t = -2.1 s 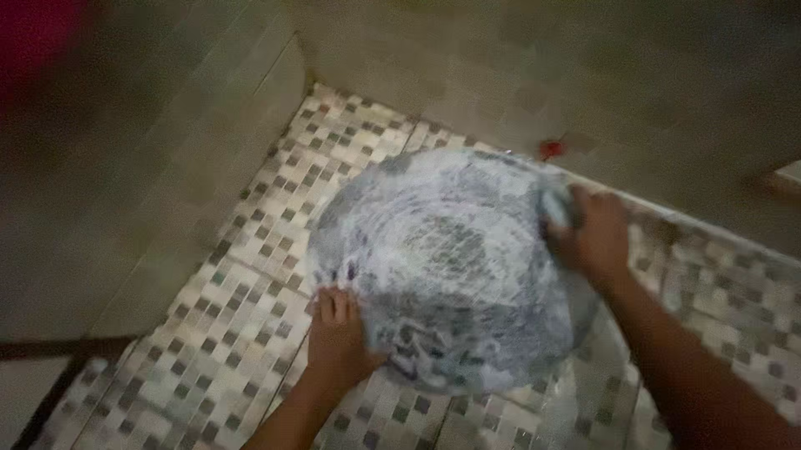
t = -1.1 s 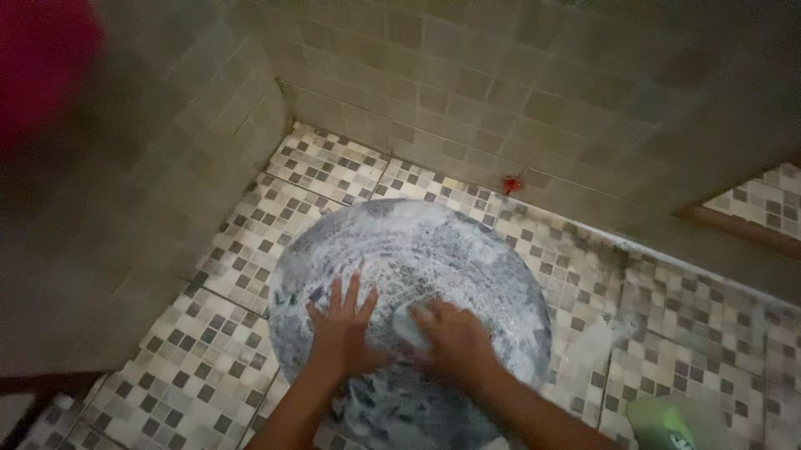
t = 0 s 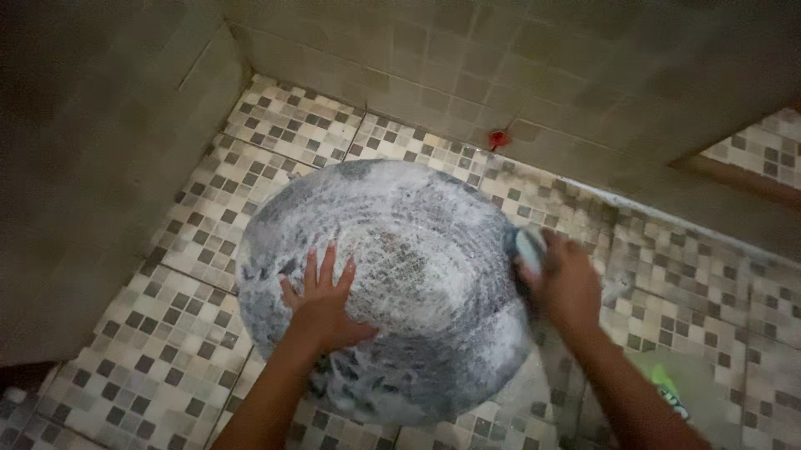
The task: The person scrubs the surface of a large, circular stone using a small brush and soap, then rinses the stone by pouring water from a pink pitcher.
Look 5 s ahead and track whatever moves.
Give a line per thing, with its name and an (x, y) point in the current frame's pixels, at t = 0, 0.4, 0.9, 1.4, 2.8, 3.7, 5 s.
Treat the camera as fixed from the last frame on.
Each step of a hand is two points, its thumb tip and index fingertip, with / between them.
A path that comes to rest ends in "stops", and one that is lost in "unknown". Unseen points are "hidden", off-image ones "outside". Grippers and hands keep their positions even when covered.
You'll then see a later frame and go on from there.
small blue and white scrub brush: (528, 251) (505, 301) (434, 328) (481, 290) (407, 323) (501, 219) (521, 250)
left hand: (375, 338)/(352, 261) (377, 338)/(354, 261) (388, 340)/(359, 262) (385, 354)/(361, 267) (376, 364)/(363, 265) stops
right hand: (516, 262)/(544, 227) (500, 319)/(518, 282) (441, 347)/(446, 315) (479, 310)/(491, 272) (424, 348)/(417, 301) (491, 232)/(508, 200) (516, 267)/(533, 230)

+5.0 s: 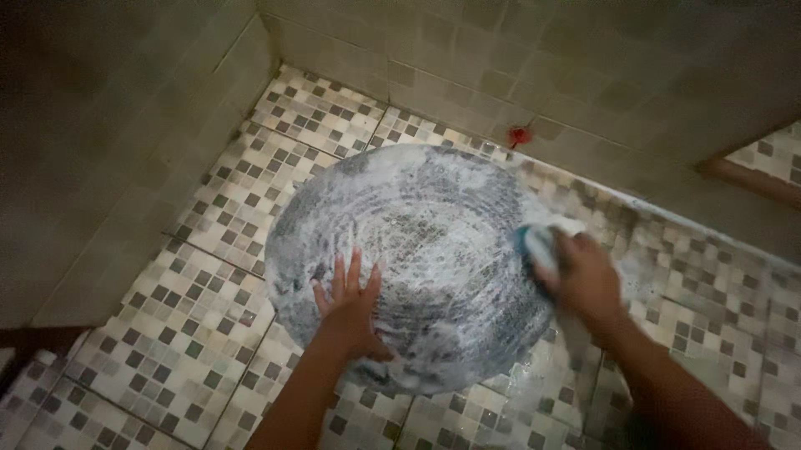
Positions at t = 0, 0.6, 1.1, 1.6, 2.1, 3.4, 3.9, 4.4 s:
small blue and white scrub brush: (538, 250) (499, 262) (412, 326) (437, 288) (522, 222) (570, 232) (514, 249) (502, 282)
left hand: (390, 363)/(376, 264) (387, 362)/(373, 262) (385, 360)/(373, 262) (387, 356)/(372, 259) (391, 358)/(377, 262) (416, 348)/(375, 271) (469, 383)/(461, 322) (458, 366)/(460, 320)
right hand: (532, 266)/(550, 231) (501, 286)/(509, 245) (412, 347)/(403, 314) (445, 293)/(451, 277) (509, 241)/(529, 202) (558, 247)/(587, 210) (508, 263)/(525, 228) (500, 303)/(511, 265)

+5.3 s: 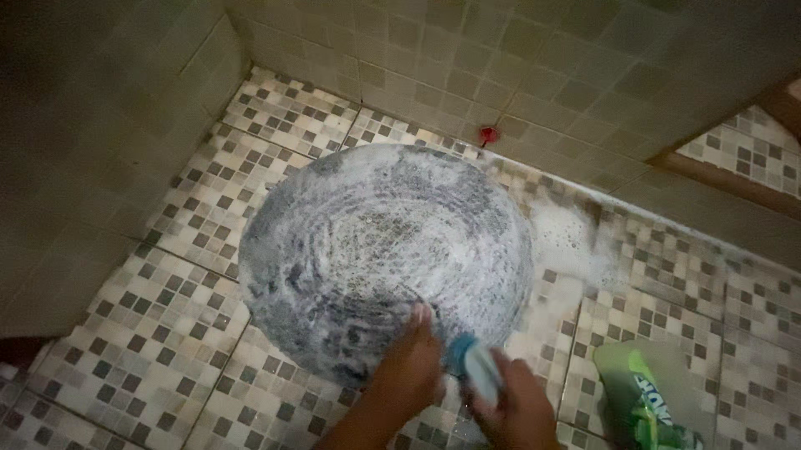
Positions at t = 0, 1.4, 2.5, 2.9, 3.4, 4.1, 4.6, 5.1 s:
small blue and white scrub brush: (476, 366) (426, 352) (385, 421) (351, 329) (249, 294) (246, 174) (255, 190) (294, 275)
large round gray soapy stone: (387, 262) (389, 264) (367, 291) (356, 290) (336, 275) (304, 261) (310, 258) (319, 260)
left hand: (433, 370)/(432, 334) (381, 377)/(390, 373) (233, 294)/(246, 291) (215, 275)/(239, 253) (231, 315)/(227, 307) (236, 328)/(216, 317) (221, 324)/(225, 320) (225, 330)/(223, 319)
right hand: (470, 387)/(494, 349) (440, 358)/(441, 334) (381, 420)/(385, 380) (377, 366)/(349, 307) (271, 322)/(244, 284) (239, 197)/(248, 154) (264, 212)/(257, 171) (301, 301)/(292, 256)

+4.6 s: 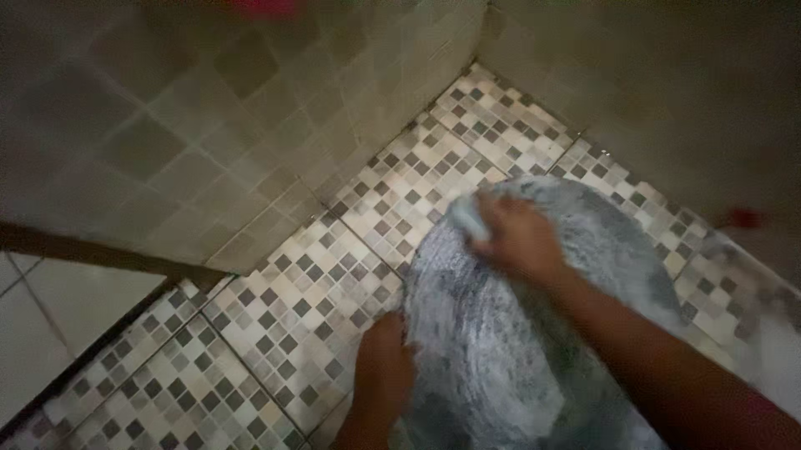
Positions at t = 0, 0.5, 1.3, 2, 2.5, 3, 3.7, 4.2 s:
small blue and white scrub brush: (469, 217) (494, 320) (520, 393) (597, 398) outside outside (673, 371) (594, 377)
large round gray soapy stone: (541, 323) (543, 322) (532, 334) (509, 332) stops
left hand: (406, 340)/(409, 337) (407, 347)/(409, 336) (403, 323)/(412, 326) (520, 394)/(483, 324) (513, 437)/(507, 345) (479, 407)/(501, 353) (478, 411)/(499, 356) (484, 404)/(489, 340)
right hand: (473, 242)/(477, 199) (495, 350)/(496, 299) (542, 436)/(527, 380) (602, 416)/(612, 396) outside outside (662, 396)/(685, 345) (600, 414)/(594, 357)

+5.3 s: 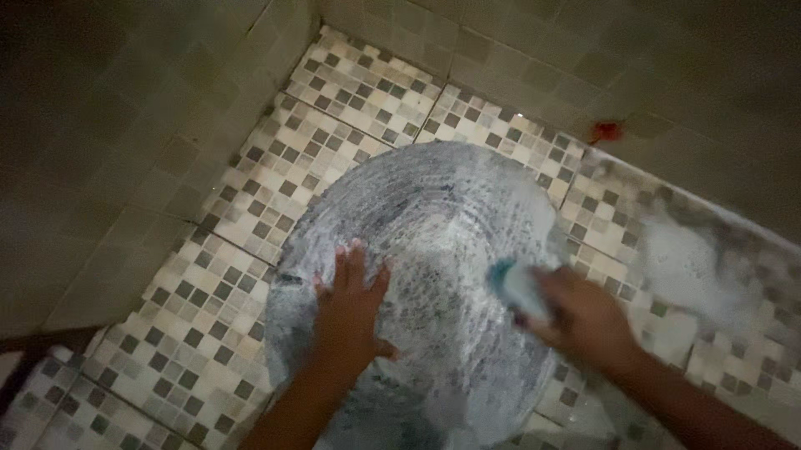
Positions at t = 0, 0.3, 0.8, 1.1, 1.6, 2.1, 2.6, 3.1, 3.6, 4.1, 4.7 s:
small blue and white scrub brush: (517, 288) (528, 320) (482, 208) (431, 278) (453, 289) (490, 266) (484, 223) (479, 265) (484, 392) (527, 230) (501, 236)
left hand: (397, 359)/(388, 262) (400, 358)/(386, 264) (401, 355)/(384, 260) (406, 355)/(384, 257) (389, 329)/(374, 267) (379, 333)/(360, 269) (384, 336)/(363, 272) (377, 342)/(364, 273) (386, 346)/(367, 270) (388, 360)/(364, 274) (385, 371)/(370, 275)
right hand: (517, 330)/(509, 282) (525, 345)/(545, 294) (477, 226)/(483, 178) (440, 302)/(429, 258) (454, 320)/(442, 257) (489, 289)/(486, 247) (487, 239)/(485, 194) (479, 275)/(489, 255) (480, 392)/(498, 377) (517, 249)/(529, 206) (500, 256)/(502, 214)

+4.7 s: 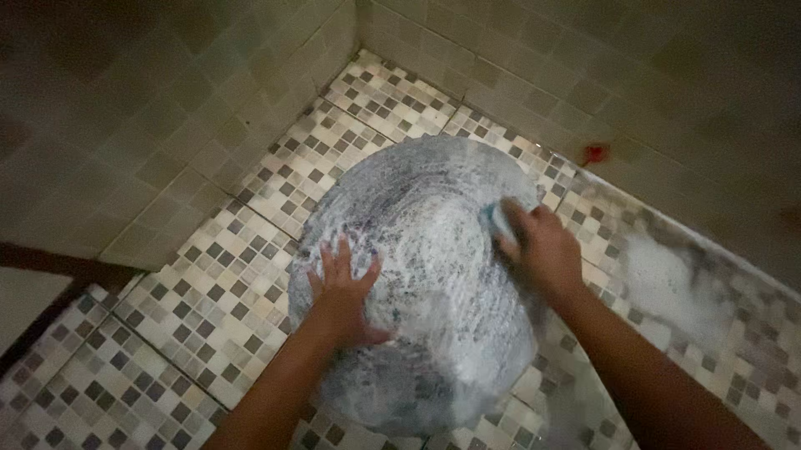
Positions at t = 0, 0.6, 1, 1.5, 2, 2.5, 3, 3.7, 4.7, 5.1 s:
small blue and white scrub brush: (499, 222) (420, 260) (381, 222) (356, 187) (283, 218) (463, 148) (423, 343) (424, 297) (412, 330) (506, 249)
left hand: (389, 343)/(379, 256) (380, 333)/(365, 257) (345, 308)/(306, 254) (346, 321)/(292, 254) (342, 314)/(292, 260) (344, 315)/(297, 264) (346, 324)/(306, 262) (352, 367)/(313, 270) stops
right hand: (498, 240)/(501, 203) (425, 273)/(408, 244) (385, 241)/(377, 202) (355, 211)/(346, 171) (284, 242)/(263, 203) (451, 157)/(474, 123) (428, 360)/(413, 319) (420, 319)/(413, 275) (427, 363)/(402, 320) (503, 268)/(511, 224)

